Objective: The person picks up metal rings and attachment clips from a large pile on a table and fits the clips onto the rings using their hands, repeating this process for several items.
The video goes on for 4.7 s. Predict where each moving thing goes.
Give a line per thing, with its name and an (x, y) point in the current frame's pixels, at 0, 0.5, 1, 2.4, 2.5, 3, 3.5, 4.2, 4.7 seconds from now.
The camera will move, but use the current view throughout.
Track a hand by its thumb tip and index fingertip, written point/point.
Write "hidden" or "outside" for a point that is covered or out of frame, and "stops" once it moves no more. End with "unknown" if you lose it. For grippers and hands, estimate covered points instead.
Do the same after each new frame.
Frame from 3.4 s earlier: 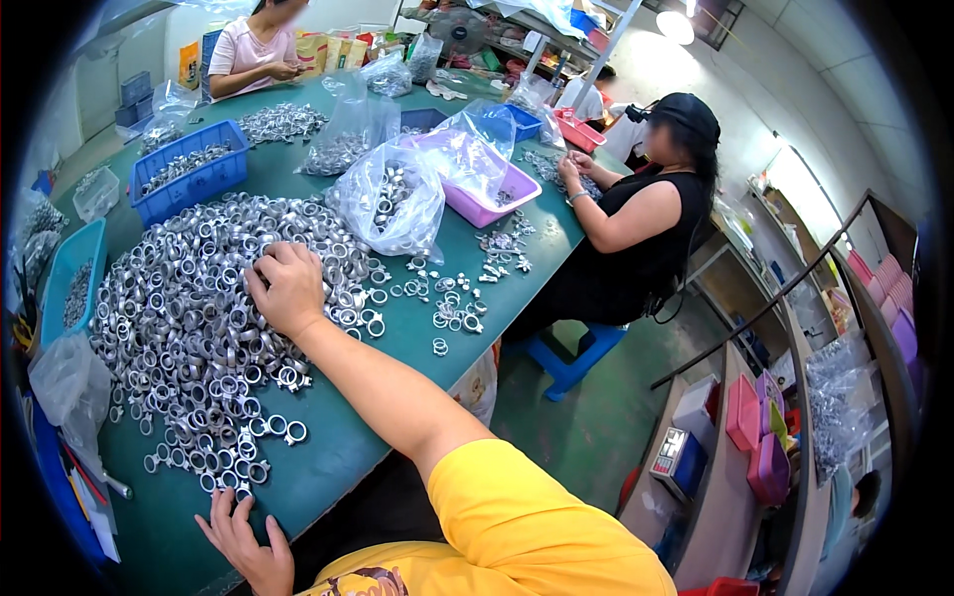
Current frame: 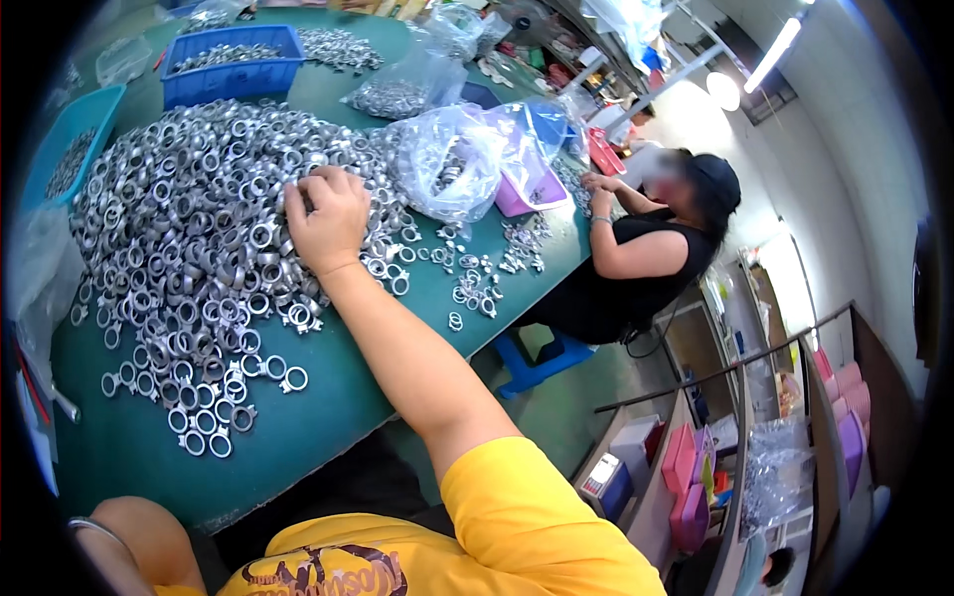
right hand: (292, 189)/(302, 194) (296, 194)/(307, 198) (288, 188)/(296, 195) (263, 267)/(277, 244) (263, 269)/(278, 245) (260, 272)/(283, 228) (255, 280)/(270, 242) (301, 297)/(305, 284) (541, 252)/(551, 242)

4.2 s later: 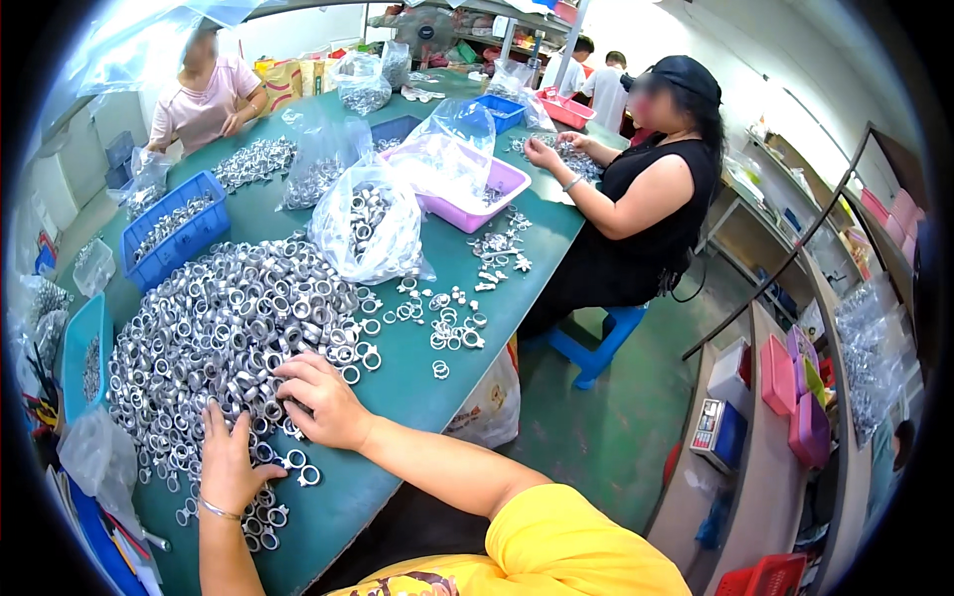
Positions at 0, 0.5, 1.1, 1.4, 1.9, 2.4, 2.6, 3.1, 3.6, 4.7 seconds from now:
small bunch of silver metal rings: hidden hidden hidden hidden hidden hidden (545, 211) (408, 278) (266, 415) (267, 415)
right hand: (290, 404)/(284, 394) (506, 256)/(509, 241) (566, 227)/(575, 212) (575, 213)/(574, 193) (547, 214)/(553, 207) (533, 222)/(526, 224) (537, 218)/(528, 217) (398, 271)/(400, 255) (268, 412)/(264, 386) (270, 414)/(262, 404)

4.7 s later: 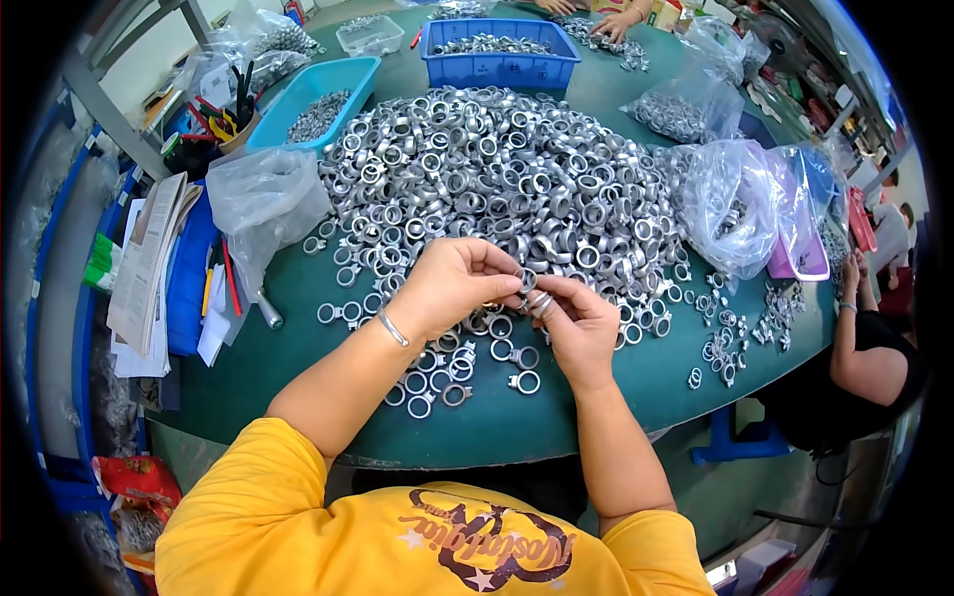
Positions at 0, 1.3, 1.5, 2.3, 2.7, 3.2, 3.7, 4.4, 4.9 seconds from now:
left hand: (518, 281)/(517, 271) (517, 287)/(517, 278) (522, 281)/(521, 277) (525, 300)/(529, 287) (518, 277)/(520, 272) (519, 286)/(523, 271) unknown
right hand: (535, 297)/(535, 281) (533, 302)/(532, 289) (532, 304)/(532, 291) (537, 295)/(543, 285) (534, 300)/(541, 284) (533, 299)/(534, 284) (539, 295)/(539, 282) (539, 292)/(552, 291) (540, 296)/(565, 268)

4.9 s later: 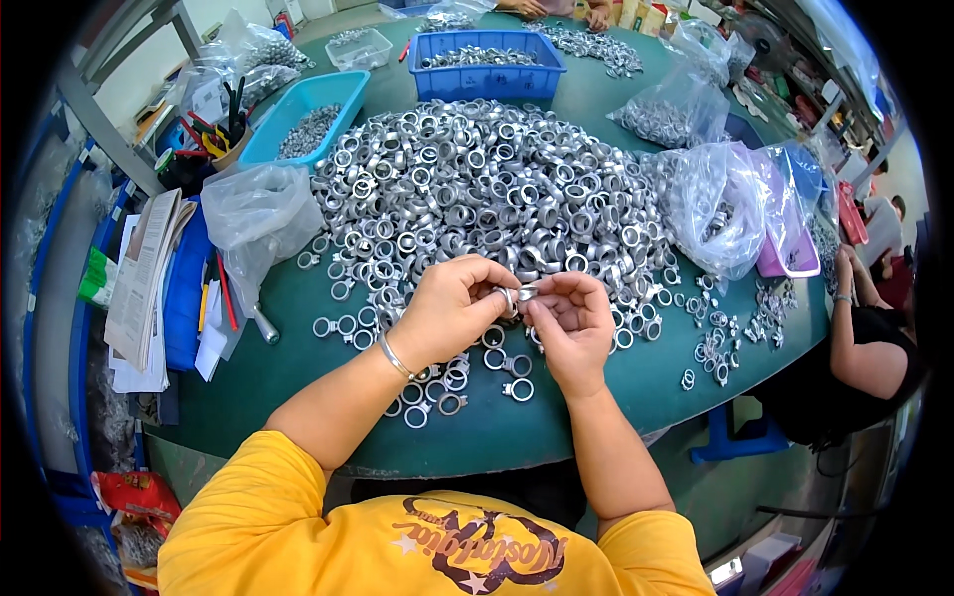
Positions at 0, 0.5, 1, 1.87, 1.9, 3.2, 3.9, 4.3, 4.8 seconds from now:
small bunch of silver metal rings: (513, 298) (512, 298) (510, 298) hidden hidden (548, 375) (552, 377) stops
silver metal ring pieces: hidden hidden hidden hidden hidden (777, 350) (796, 339) (789, 343) (778, 334)
left hand: (508, 298)/(514, 289) (503, 293)/(509, 285) (504, 292)/(507, 287) (311, 123)/(317, 119) (315, 122)/(321, 119) (551, 373)/(551, 368) (555, 375)/(555, 371) stops
right hand: (531, 305)/(554, 276) (532, 305)/(550, 278) (532, 306)/(544, 283) (535, 302)/(529, 293) (540, 302)/(534, 293) (769, 355)/(781, 333) (793, 342)/(803, 327) (783, 352)/(795, 337) (762, 342)/(773, 331)

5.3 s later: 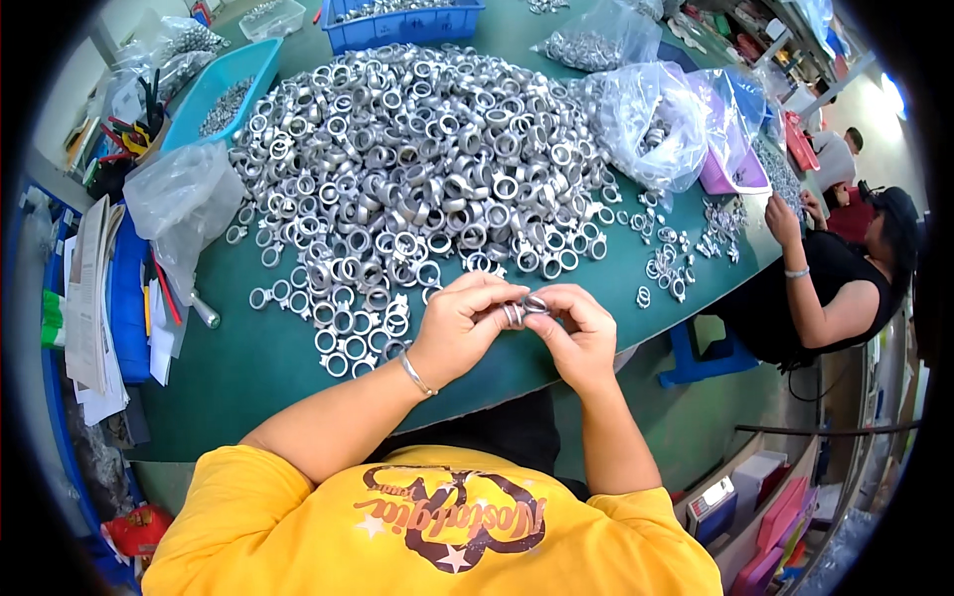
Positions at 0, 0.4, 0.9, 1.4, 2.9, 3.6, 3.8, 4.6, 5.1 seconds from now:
silver metal ring pieces: (534, 304) (538, 309) (536, 313) (538, 309) (535, 309) (542, 314) stops
left hand: (516, 312)/(524, 290) (515, 320)/(526, 302) (515, 314)/(520, 300) (515, 317)/(514, 306) (519, 321)/(517, 310) (520, 324)/(526, 309) stops
right hand: (529, 318)/(535, 303) (525, 324)/(540, 302) (540, 316)/(548, 310) (551, 307)/(553, 295) (544, 311)/(555, 296) (543, 313)/(543, 300) (544, 313)/(543, 301) (542, 321)/(547, 304) (544, 321)/(550, 306)

